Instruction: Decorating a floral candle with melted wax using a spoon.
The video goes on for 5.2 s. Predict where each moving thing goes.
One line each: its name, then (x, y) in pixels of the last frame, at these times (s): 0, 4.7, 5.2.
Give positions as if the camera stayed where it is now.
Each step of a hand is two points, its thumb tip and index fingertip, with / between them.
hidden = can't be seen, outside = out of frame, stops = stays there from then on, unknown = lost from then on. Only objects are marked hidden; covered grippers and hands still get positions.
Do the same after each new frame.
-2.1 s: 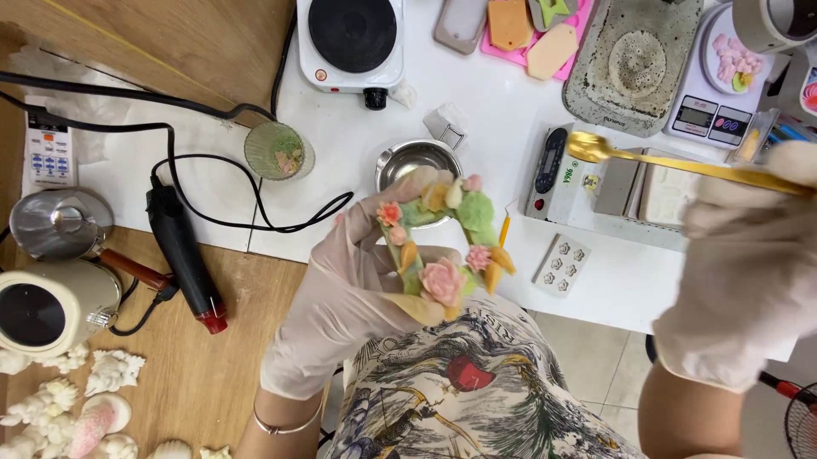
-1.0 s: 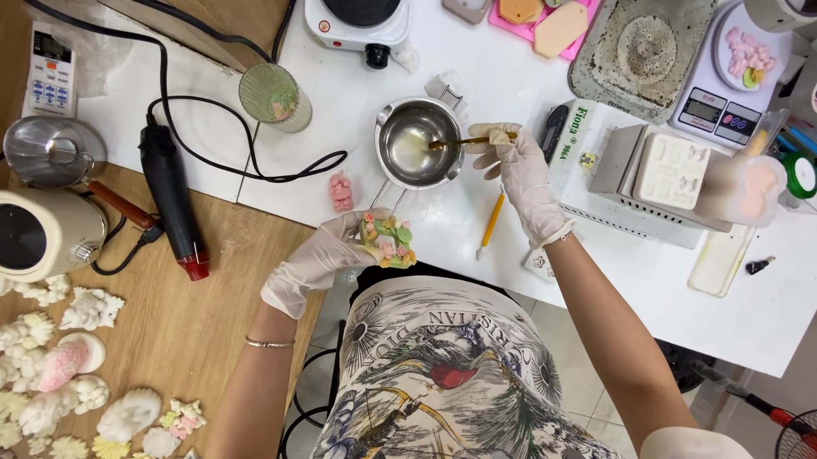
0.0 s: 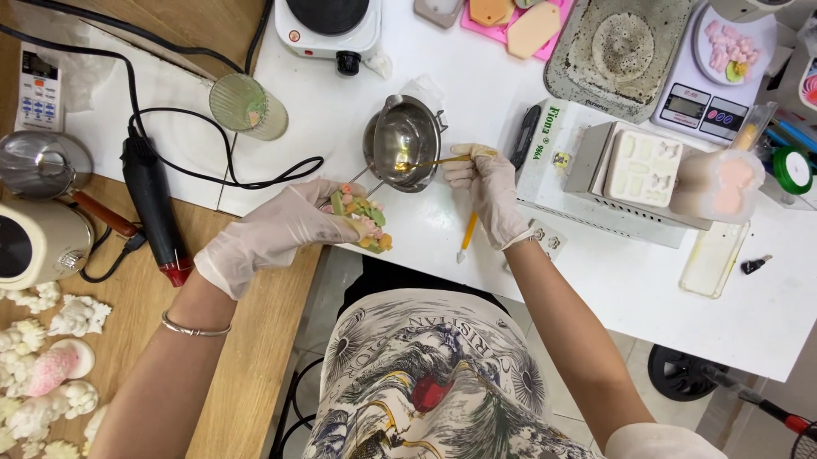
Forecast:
green floral wreath candle: (360, 218) (382, 209) (376, 231)
long gold spoon: (440, 161) hidden (448, 141)
steel melting pot with wire handle: (403, 143) (330, 156) (330, 156)
left hand: (361, 233)/(367, 195) (388, 273)/(354, 157) (377, 257)/(367, 209)

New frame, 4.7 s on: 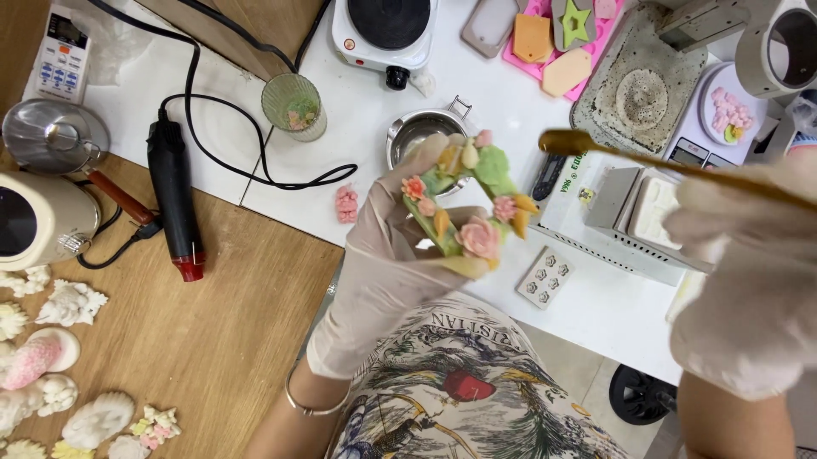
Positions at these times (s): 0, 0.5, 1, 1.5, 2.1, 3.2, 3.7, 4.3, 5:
green floral wreath candle: (465, 204) (401, 234) (415, 238) (417, 229) (416, 216) (398, 165) (454, 131) (466, 132) (464, 132)
long gold spoon: hidden (484, 153) (479, 148) (483, 156) (488, 165) (506, 123) (552, 90) (562, 96) (563, 112)
steel melting pot with wire handle: (425, 138) (425, 138) (462, 154) (495, 153) (516, 154) (442, 148) stops
left hand: (474, 264)/(434, 154) (403, 260)/(392, 212) (421, 267)/(412, 209) (428, 255)/(419, 198) (421, 248)/(419, 186) (393, 199)/(383, 132) (451, 172)/(432, 94) (464, 175)/(441, 97) (465, 178)/(441, 96)

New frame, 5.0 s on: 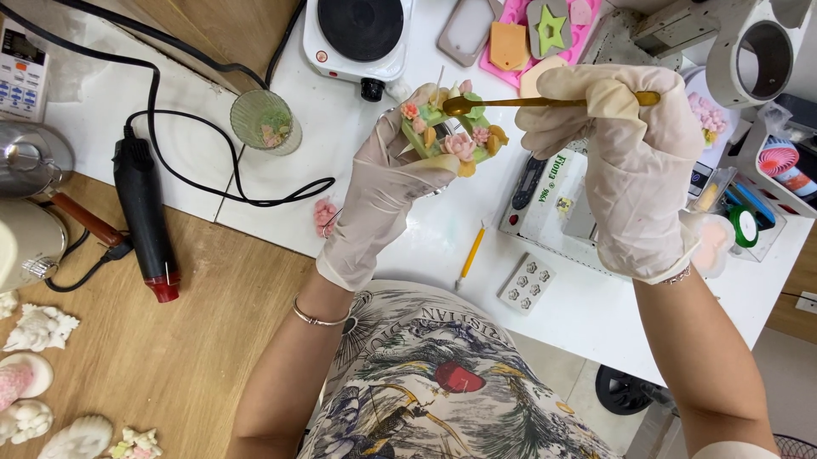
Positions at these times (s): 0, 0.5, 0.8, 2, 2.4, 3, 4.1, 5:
green floral wreath candle: (452, 129) (451, 147) (448, 158) (477, 215) (491, 222) (496, 228) (492, 218) (495, 219)
long gold spoon: (546, 101) (553, 126) (633, 113) (432, 158) stops
left hand: (453, 175)/(428, 94) (451, 190)/(430, 107) (442, 204)/(430, 118) (470, 262)/(453, 162) (483, 282)/(470, 163) (490, 290)/(486, 172) (483, 282)/(474, 166) (487, 280)/(475, 165)
right hand: (606, 82)/(565, 91) (614, 111)/(571, 117) (733, 124)/(667, 141) (504, 191)/(487, 184) (518, 184)/(499, 186) (516, 192)/(495, 184) (509, 192)/(494, 179) (516, 190)/(494, 177)

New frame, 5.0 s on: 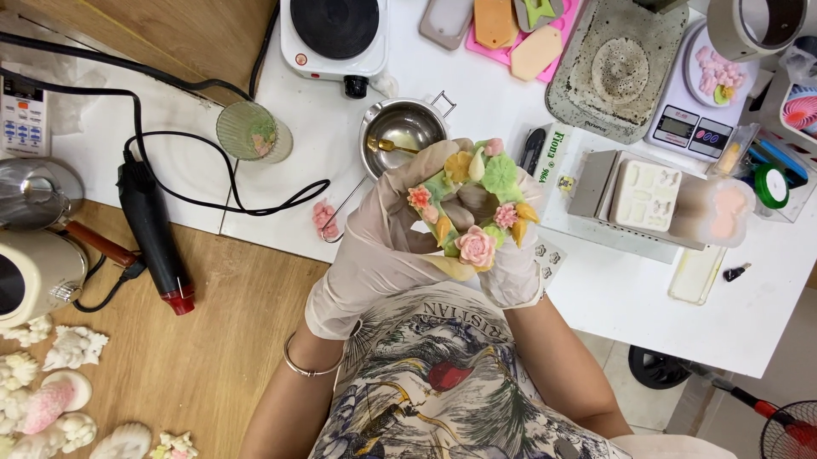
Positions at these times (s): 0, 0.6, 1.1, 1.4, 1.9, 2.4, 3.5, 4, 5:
green floral wreath candle: (471, 205) (474, 210) (467, 197) (470, 199) (467, 195) (460, 193) (465, 193) (468, 198) (478, 203)
left hand: (460, 269)/(441, 153) (465, 274)/(450, 154) (461, 263)/(438, 148) (463, 263)/(441, 146) (462, 256)/(435, 139) (449, 252)/(432, 141) (459, 248)/(433, 141) (465, 256)/(441, 146) (461, 265)/(447, 153)
right hand: (494, 172)/(471, 162) (498, 171)/(479, 159) (491, 172)/(474, 152) (483, 179)/(469, 160) (483, 170)/(465, 157) (493, 161)/(476, 133) (482, 186)/(468, 169) (492, 187)/(471, 172) (494, 167)/(456, 164)

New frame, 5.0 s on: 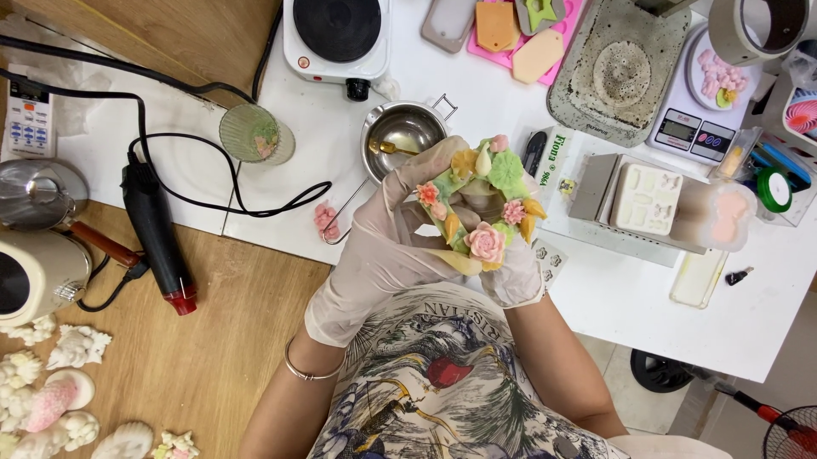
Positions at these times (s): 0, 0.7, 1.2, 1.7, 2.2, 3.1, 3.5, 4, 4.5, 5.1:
green floral wreath candle: (479, 204) (480, 203) (476, 202) (467, 199) (469, 199) (460, 196) (420, 167) (430, 156) (419, 166) (382, 162)
left hand: (461, 266)/(447, 155) (468, 270)/(449, 155) (466, 270)/(446, 156) (457, 263)/(438, 153) (454, 265)/(437, 152) (449, 248)/(428, 150) (404, 213)/(400, 147) (443, 201)/(414, 117) (335, 154)/(406, 125) (341, 137)/(367, 124)
right hand: (495, 168)/(458, 165) (506, 171)/(467, 160) (480, 185)/(471, 164) (493, 153)/(466, 150) (496, 153)/(470, 153) (473, 169)/(460, 158) (443, 187)/(439, 159) (474, 151)/(455, 157) (438, 140)/(440, 159) (498, 121)/(498, 118)

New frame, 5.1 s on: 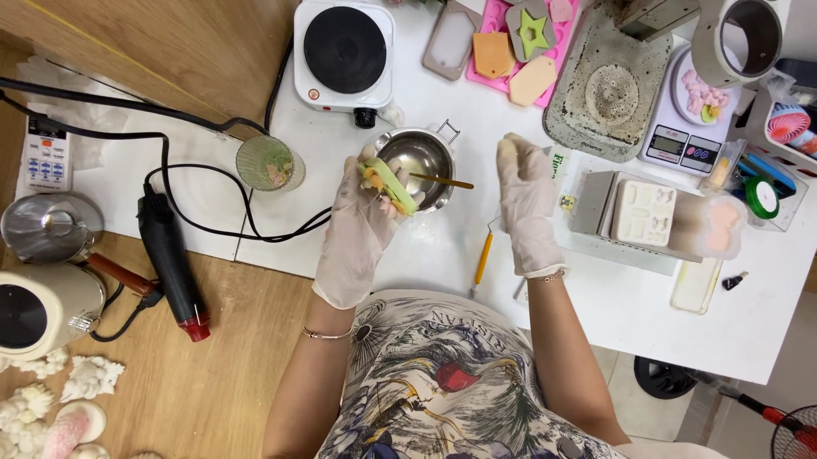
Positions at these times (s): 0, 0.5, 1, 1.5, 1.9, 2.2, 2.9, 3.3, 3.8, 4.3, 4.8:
green floral wreath candle: (387, 186) (363, 177) (357, 165) (368, 235) (361, 234) (381, 228) (403, 229) (393, 230) (380, 227) (367, 237) (363, 244)
long gold spoon: (431, 179) (429, 175) (440, 163) (442, 161) (441, 163) (448, 168) (453, 172) (449, 192) (451, 177) (440, 163) (440, 163)
steel melting pot with wire handle: (415, 170) (415, 170) (415, 170) (415, 170) (415, 170) (442, 172) (462, 173) (448, 182) (430, 176) (414, 177) (414, 177)
left hand: (347, 164)/(371, 151) (326, 164)/(348, 153) (317, 149)/(333, 138) (345, 202)/(363, 202) (343, 200)/(363, 204) (365, 191)/(386, 192) (394, 186)/(407, 197) (380, 184)/(394, 194) (361, 185)/(379, 193) (348, 200)/(369, 204) (343, 207)/(360, 208)
right hand: (495, 145)/(496, 141) (459, 168)/(452, 173) (465, 160)/(452, 162) (469, 165)/(458, 167) (472, 164)/(460, 167) (476, 164)/(464, 166) (482, 169)/(467, 172) (475, 173)/(456, 183) (477, 161)/(468, 166) (362, 99)/(359, 108) (341, 115)/(340, 117)

